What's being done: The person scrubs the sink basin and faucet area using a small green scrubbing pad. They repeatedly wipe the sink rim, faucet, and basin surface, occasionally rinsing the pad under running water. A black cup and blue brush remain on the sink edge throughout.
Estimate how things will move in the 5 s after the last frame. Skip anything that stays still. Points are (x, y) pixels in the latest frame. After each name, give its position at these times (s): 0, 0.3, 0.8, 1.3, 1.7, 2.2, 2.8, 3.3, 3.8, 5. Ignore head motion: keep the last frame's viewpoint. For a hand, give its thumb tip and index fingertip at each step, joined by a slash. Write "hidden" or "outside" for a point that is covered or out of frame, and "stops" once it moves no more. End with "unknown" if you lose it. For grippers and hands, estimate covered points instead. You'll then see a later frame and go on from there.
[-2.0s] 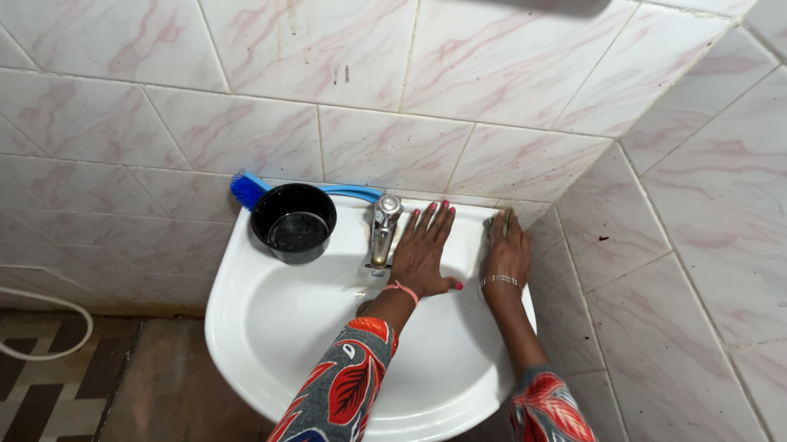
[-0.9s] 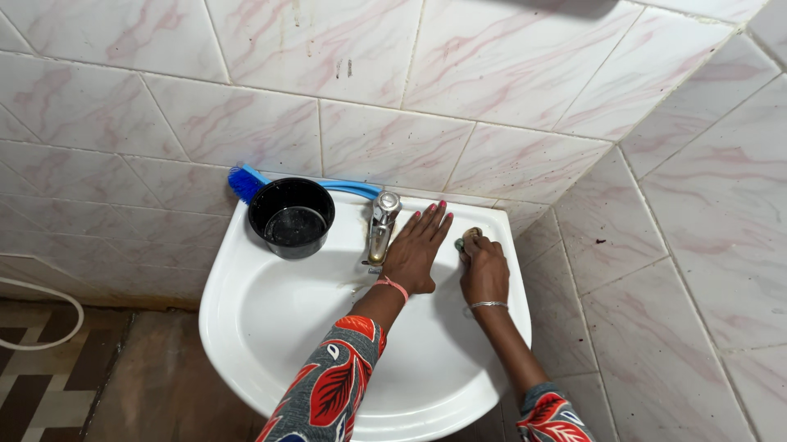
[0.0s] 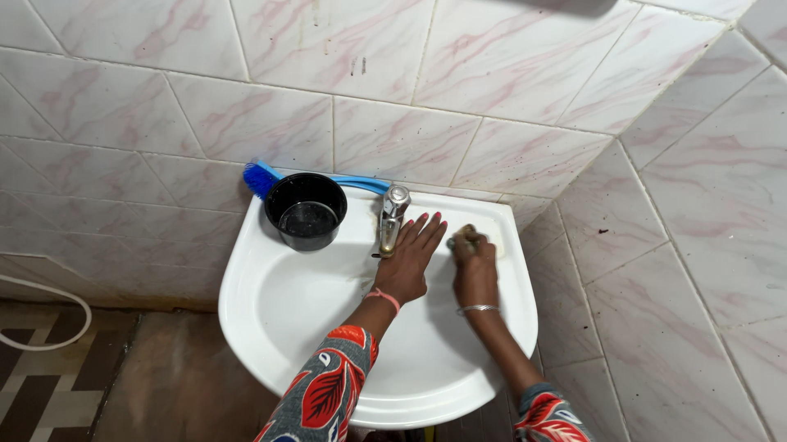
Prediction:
small green scrubbing pad: (462, 238) (449, 236) (416, 232) (381, 260) (427, 250) (420, 221) (481, 224) (477, 243) (476, 240) (484, 236)
left hand: (412, 266)/(444, 220) (387, 269)/(417, 228) (353, 279)/(372, 236) (342, 288)/(355, 233) (340, 286)/(353, 235) (363, 290)/(378, 249) (441, 273)/(437, 213) (437, 280)/(442, 218) (449, 287)/(457, 215) (451, 290)/(457, 211)
right hand: (461, 258)/(455, 233) (456, 275)/(444, 233) (412, 284)/(396, 236) (411, 277)/(386, 263) (470, 267)/(435, 266) (444, 251)/(418, 227) (477, 244)/(477, 221) (479, 249)/(482, 243) (477, 247)/(469, 239) (487, 250)/(480, 235)

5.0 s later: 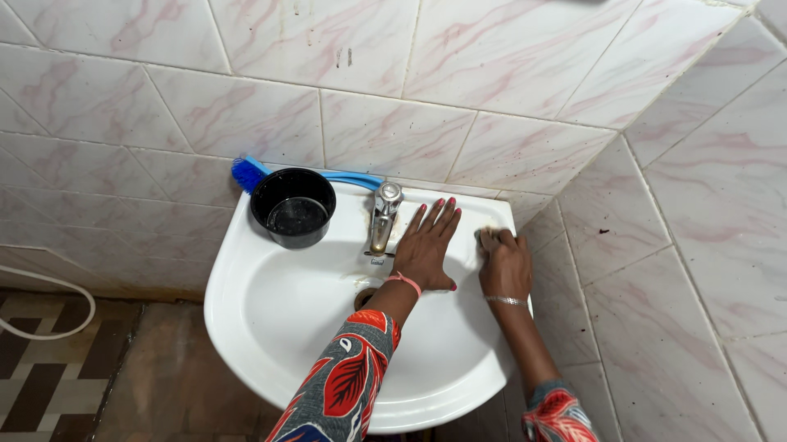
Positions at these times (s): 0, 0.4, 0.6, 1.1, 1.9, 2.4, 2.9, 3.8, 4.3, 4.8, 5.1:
small green scrubbing pad: (486, 236) (509, 211) (495, 201) (461, 205) (469, 231) (451, 217) (443, 217) (447, 212) (460, 219) (460, 223) (461, 230)
left hand: (450, 291)/(458, 209) (448, 289)/(455, 205) (452, 290)/(454, 203) (461, 280)/(444, 196) (450, 285)/(446, 198) (453, 285)/(443, 197) (444, 269)/(433, 193) (439, 261)/(434, 199) (441, 270)/(434, 203) (442, 277)/(434, 204) (446, 264)/(435, 205)
right hand: (489, 250)/(482, 234) (512, 225)/(515, 209) (501, 211)/(504, 193) (472, 225)/(459, 201) (471, 241)/(467, 224) (451, 224)/(447, 214) (438, 228)/(434, 217) (449, 225)/(443, 212) (465, 232)/(456, 218) (467, 240)/(456, 223) (463, 244)/(457, 226)

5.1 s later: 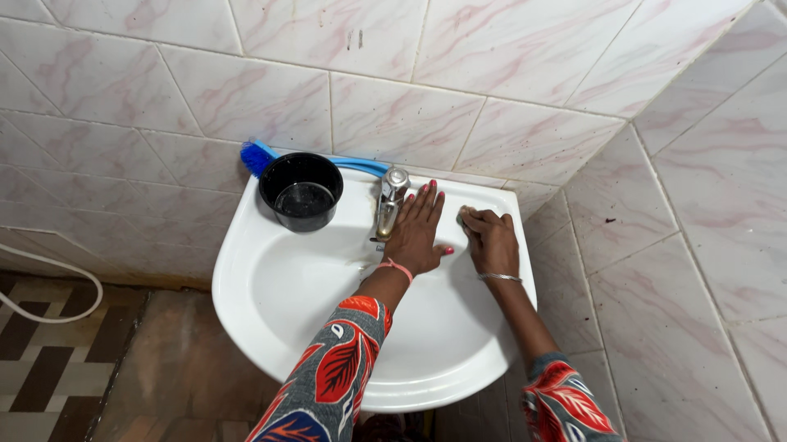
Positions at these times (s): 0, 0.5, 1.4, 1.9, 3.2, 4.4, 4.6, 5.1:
small green scrubbing pad: (466, 216) (468, 216) (458, 208) (464, 207) (455, 224) (473, 242) (476, 229) (477, 235)
left hand: (450, 249)/(440, 191) (451, 249)/(441, 192) (448, 247)/(441, 192) (447, 246)/(441, 192) (449, 248)/(440, 192) (449, 257)/(446, 198) (445, 260)/(447, 198) (442, 271)/(447, 196)
right hand: (467, 230)/(461, 212) (474, 230)/(466, 217) (463, 211)/(454, 199) (469, 210)/(461, 201) (466, 238)/(454, 223) (481, 249)/(471, 242) (483, 231)/(474, 220) (474, 243)/(476, 230)

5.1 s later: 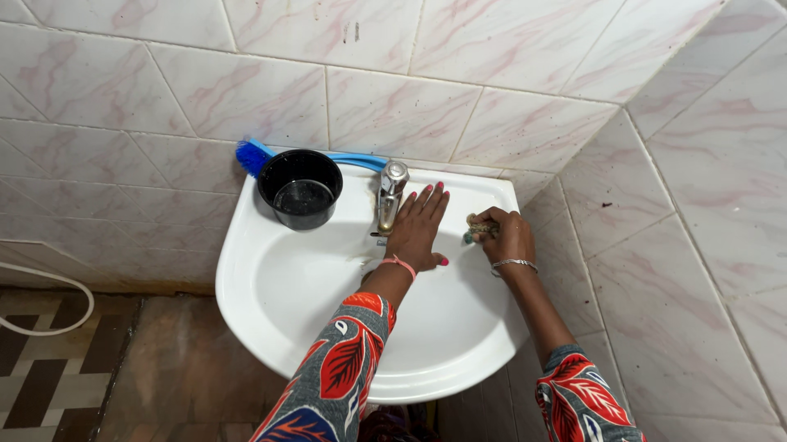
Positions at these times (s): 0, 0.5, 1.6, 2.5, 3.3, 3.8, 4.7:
small green scrubbing pad: (477, 228) (471, 262) (429, 266) (376, 276) (437, 218) (379, 160) (382, 166)
left hand: (444, 265)/(446, 191) (426, 263)/(447, 196) (373, 305)/(384, 259) (377, 315)/(361, 264) (378, 252)/(359, 222) (388, 224)/(363, 151) (385, 226)/(362, 144)
right hand: (475, 236)/(476, 223) (486, 271)/(466, 263) (439, 268)/(425, 263) (393, 302)/(378, 281) (448, 231)/(438, 205) (385, 184)/(373, 149) (381, 182)/(381, 152)

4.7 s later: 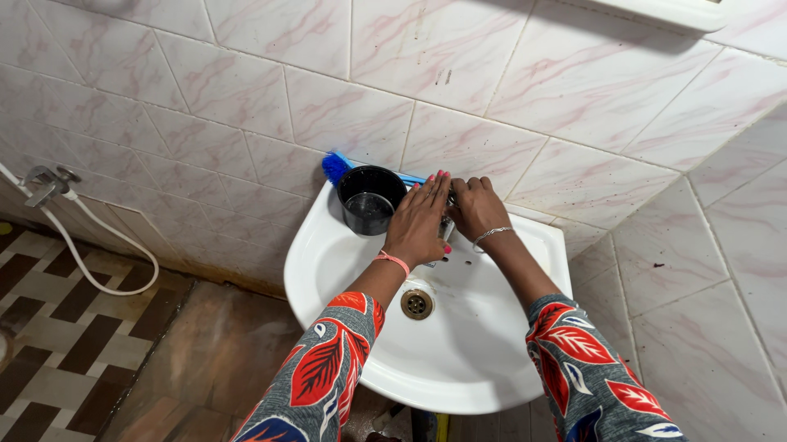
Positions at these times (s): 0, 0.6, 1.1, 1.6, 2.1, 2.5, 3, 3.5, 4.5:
small green scrubbing pad: (453, 196) (525, 248) (517, 242) (547, 279) (528, 228) (529, 252) (531, 273) (529, 271) (535, 249)
left hand: (446, 247)/(444, 173) (499, 287)/(521, 224) (496, 291)/(507, 225) (509, 306)/(520, 238) (501, 294)/(505, 223) (503, 301)/(507, 226) stops
right hand: (449, 210)/(454, 184) (526, 262)/(533, 241) (521, 259)/(514, 242) (549, 294)/(553, 272) (506, 245)/(528, 222) (525, 275)/(527, 252) (539, 276)/(528, 251) (539, 284)/(530, 251) (531, 264)/(532, 242)

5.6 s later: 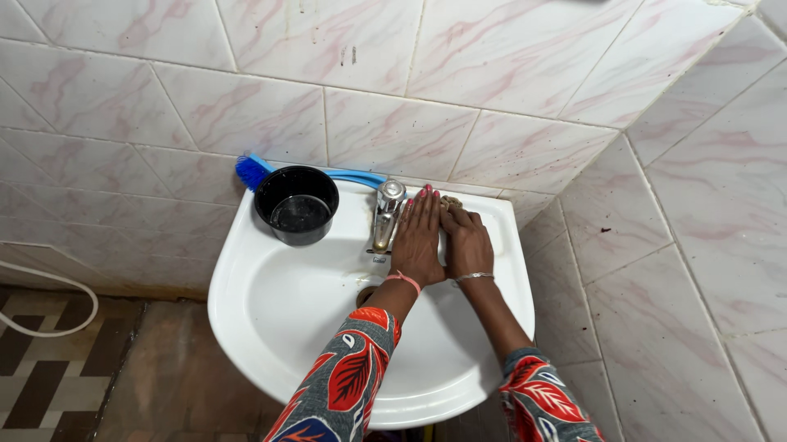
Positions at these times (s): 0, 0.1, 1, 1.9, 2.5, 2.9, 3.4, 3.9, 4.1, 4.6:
small green scrubbing pad: (450, 204) (458, 206) (453, 201) (478, 219) (472, 218) (461, 220) (474, 243) (477, 272) (464, 300) (432, 292)
left hand: (452, 265)/(438, 189) (454, 273)/(435, 193) (449, 274)/(435, 194) (448, 275)/(435, 194) (448, 280)/(435, 194) (450, 283)/(438, 197) (441, 284)/(444, 206) (405, 293)/(440, 253) (400, 322)/(423, 277) (363, 321)/(376, 274)
right hand: (457, 234)/(447, 208) (471, 228)/(460, 203) (466, 225)/(459, 194) (481, 240)/(478, 219) (475, 244)/(468, 220) (468, 235)/(456, 209) (482, 261)/(469, 238) (497, 322)/(474, 280) (467, 303)/(458, 288) (452, 305)/(431, 295)

